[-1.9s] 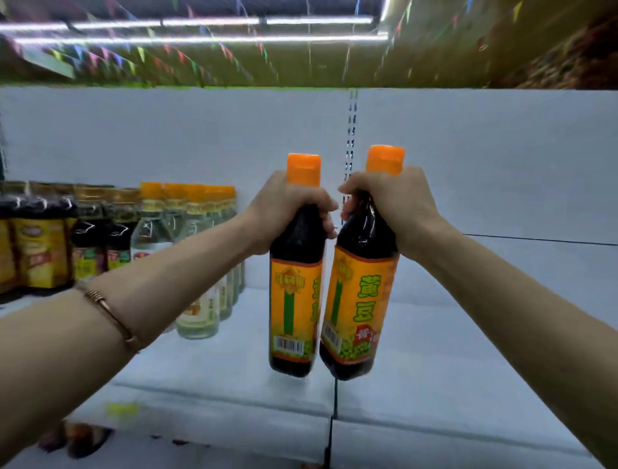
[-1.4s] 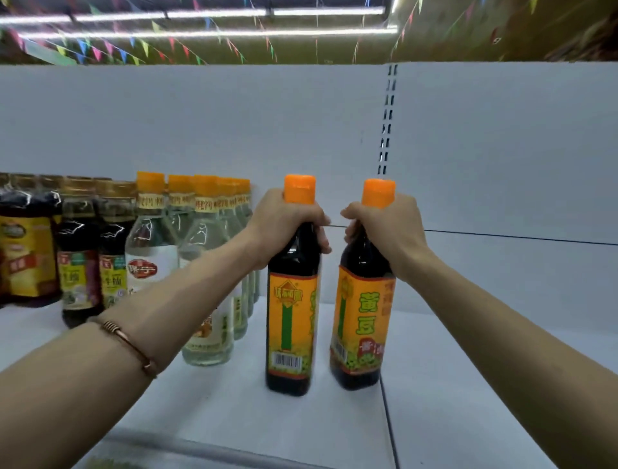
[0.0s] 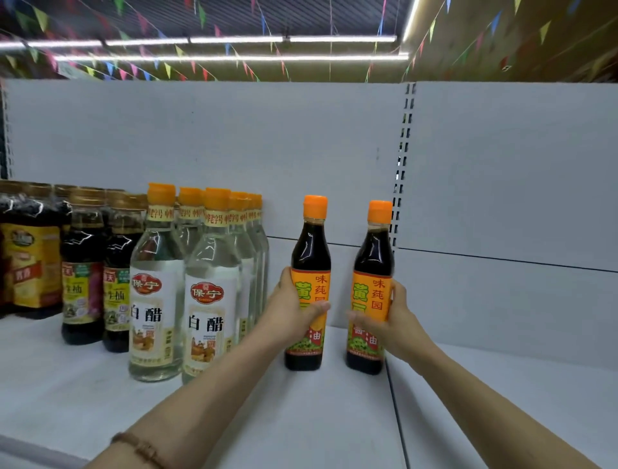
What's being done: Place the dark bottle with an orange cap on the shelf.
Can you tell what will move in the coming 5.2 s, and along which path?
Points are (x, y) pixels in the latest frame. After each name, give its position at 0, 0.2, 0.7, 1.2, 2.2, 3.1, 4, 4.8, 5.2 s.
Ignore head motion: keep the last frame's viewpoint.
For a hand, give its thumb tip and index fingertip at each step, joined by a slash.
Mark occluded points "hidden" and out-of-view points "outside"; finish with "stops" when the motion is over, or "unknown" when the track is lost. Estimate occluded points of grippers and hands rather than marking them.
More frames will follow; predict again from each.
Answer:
dark soy sauce bottle with orange cap: (310, 285) (312, 282) (298, 269) (292, 265) (292, 262) (301, 265) hidden hidden hidden
dark soy sauce bottle with orange cap: (372, 288) (367, 285) (342, 276) (328, 270) (329, 267) (343, 269) hidden hidden hidden
left hand: (330, 301)/(304, 269) (337, 303)/(299, 268) (313, 288)/(284, 266) (305, 284)/(277, 263) (303, 282)/(274, 255) (318, 313)/(304, 295) unknown
right hand: (345, 311)/(371, 280) (344, 320)/(370, 281) (325, 309)/(351, 285) (312, 302)/(337, 282) (312, 300)/(335, 280) (345, 298)/(352, 286) unknown

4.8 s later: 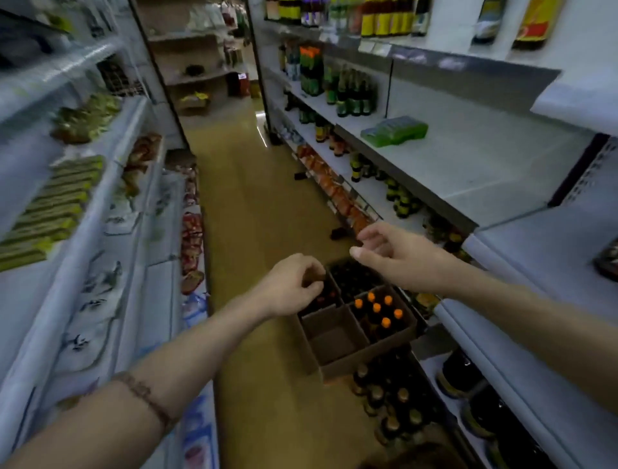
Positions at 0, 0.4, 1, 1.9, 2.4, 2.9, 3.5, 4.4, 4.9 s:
dark soy sauce bottle with orange cap: (360, 312) (360, 312) (360, 312) (357, 310) (360, 318) (361, 312) (375, 254) (409, 134) (517, 149)
dark soy sauce bottle with orange cap: (383, 330) (383, 330) (383, 330) (382, 328) (376, 329) (379, 320) (401, 259) (441, 153) (603, 200)
left hand: (323, 280)/(325, 271) (342, 230)/(344, 230) (356, 246)/(358, 247) (358, 312)/(363, 306) (358, 322)/(367, 317) (366, 316)/(368, 312) (392, 245)/(383, 255) (439, 122)/(433, 126) (609, 110)/(582, 125)
right hand: (347, 245)/(354, 233) (361, 206)/(369, 203) (367, 243)/(377, 243) (378, 331)/(381, 323) (369, 328)/(374, 322) (371, 317)/(376, 316) (402, 253)/(401, 252) (459, 109)/(462, 123) outside

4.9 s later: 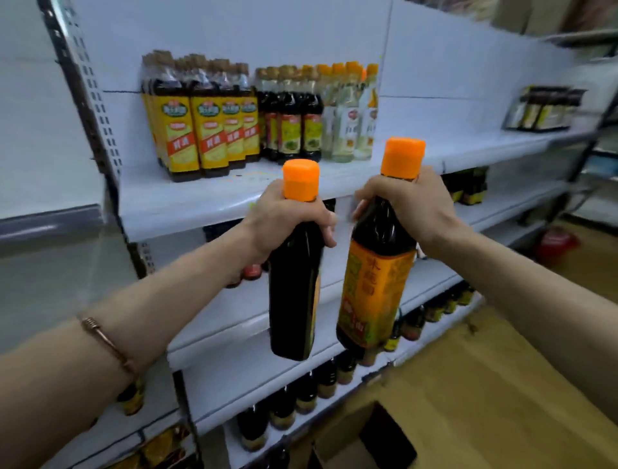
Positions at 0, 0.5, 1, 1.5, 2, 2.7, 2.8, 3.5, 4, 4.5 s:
dark soy sauce bottle with orange cap: (295, 266) (523, 209) (557, 172) (519, 122) (473, 103) (412, 111) (407, 110) (389, 111) stops
dark soy sauce bottle with orange cap: (379, 253) (596, 211) (613, 165) (550, 117) (483, 100) (421, 114) (415, 114) (403, 112) stops
left hand: (333, 221)/(328, 233) (571, 167)/(568, 179) (595, 138)/(596, 144) (546, 94)/(546, 99) (476, 81)/(480, 83) (401, 92)/(403, 96) (396, 92)/(401, 94) (390, 81)/(378, 84) (382, 78)/(370, 82) (382, 112)/(364, 98)
right hand: (355, 188)/(361, 205) (592, 138)/(589, 155) (617, 108)/outside (556, 74)/(551, 84) (483, 64)/(475, 72) (409, 86)/(406, 94) (405, 84)/(401, 93) (394, 85)/(394, 95) (398, 96)/(396, 94) (403, 101)/(394, 103)

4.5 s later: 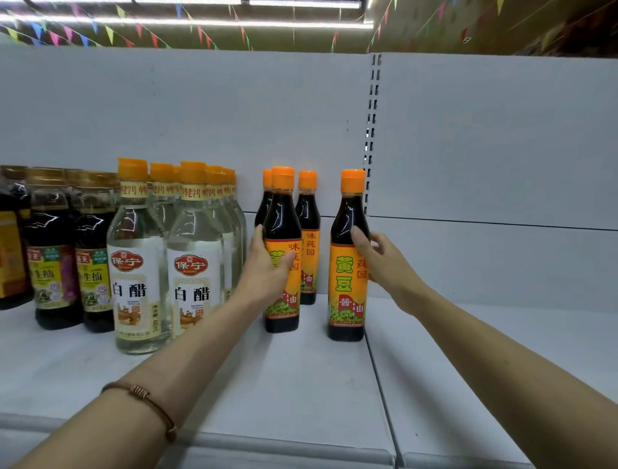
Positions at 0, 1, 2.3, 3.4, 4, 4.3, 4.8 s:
dark soy sauce bottle with orange cap: (282, 251) (265, 245) (265, 242) (92, 420) hidden hidden hidden
dark soy sauce bottle with orange cap: (349, 257) (307, 249) (306, 246) outside hidden hidden hidden
left hand: (298, 252)/(267, 221) (282, 259)/(236, 224) (280, 263)/(254, 212) unknown
right hand: (348, 234)/(353, 233) (298, 269)/(317, 247) (297, 268)/(315, 258) unknown

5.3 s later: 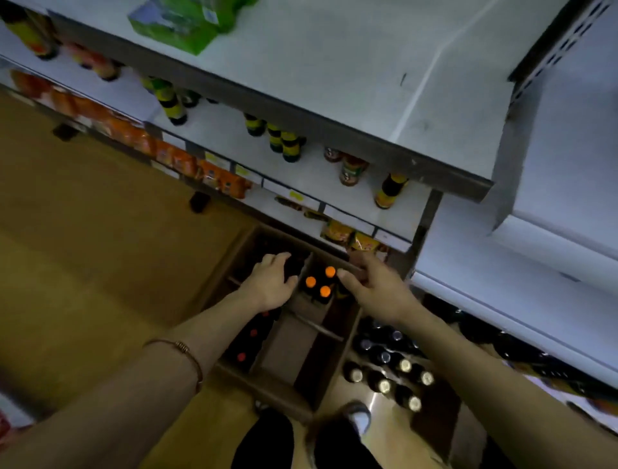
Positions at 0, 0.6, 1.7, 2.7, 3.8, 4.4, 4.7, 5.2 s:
dark soy sauce bottle with orange cap: (310, 288) (310, 288) (313, 306) (323, 283) hidden hidden hidden hidden
dark soy sauce bottle with orange cap: (323, 297) (323, 297) (334, 309) (374, 291) hidden hidden hidden hidden
left hand: (297, 273)/(289, 249) (306, 288)/(309, 267) (319, 304)/(320, 294) (348, 272)/(339, 274) unknown
right hand: (340, 268)/(347, 253) (320, 285)/(327, 269) (324, 308)/(329, 298) (364, 271)/(365, 273) unknown

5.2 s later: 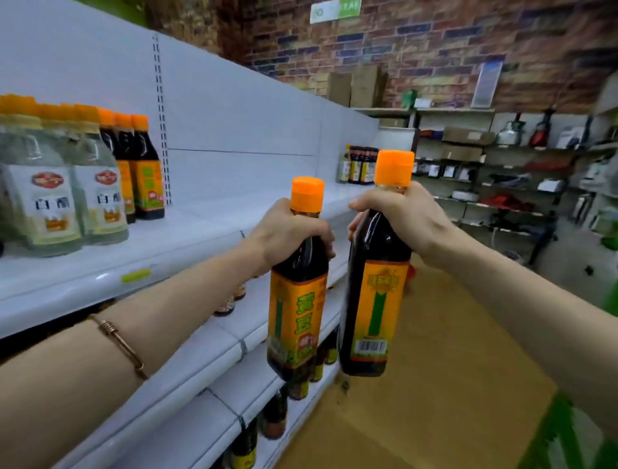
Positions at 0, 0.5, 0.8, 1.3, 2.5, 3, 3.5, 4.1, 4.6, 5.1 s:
dark soy sauce bottle with orange cap: (297, 284) (295, 213) (292, 183) (240, 163) (160, 171) (162, 170) (157, 169) (143, 168) (142, 168) (185, 164)
dark soy sauce bottle with orange cap: (377, 271) (335, 204) (317, 179) (257, 166) (180, 169) (187, 171) (181, 171) (165, 170) (164, 170) (202, 164)
left hand: (330, 238)/(329, 245) (310, 187)/(309, 191) (294, 163)/(294, 166) (233, 139)/(235, 141) (157, 133)/(140, 135) (163, 144)/(136, 135) (159, 169)/(113, 138) (146, 173)/(107, 153) (147, 173)/(104, 153) (179, 188)/(159, 184)
right hand: (347, 197)/(356, 216) (321, 158)/(323, 170) (301, 143)/(303, 151) (242, 129)/(235, 138) (161, 133)/(155, 149) (171, 145)/(165, 147) (176, 189)/(170, 173) (161, 190)/(158, 173) (159, 191)/(159, 175) (204, 177)/(188, 169)

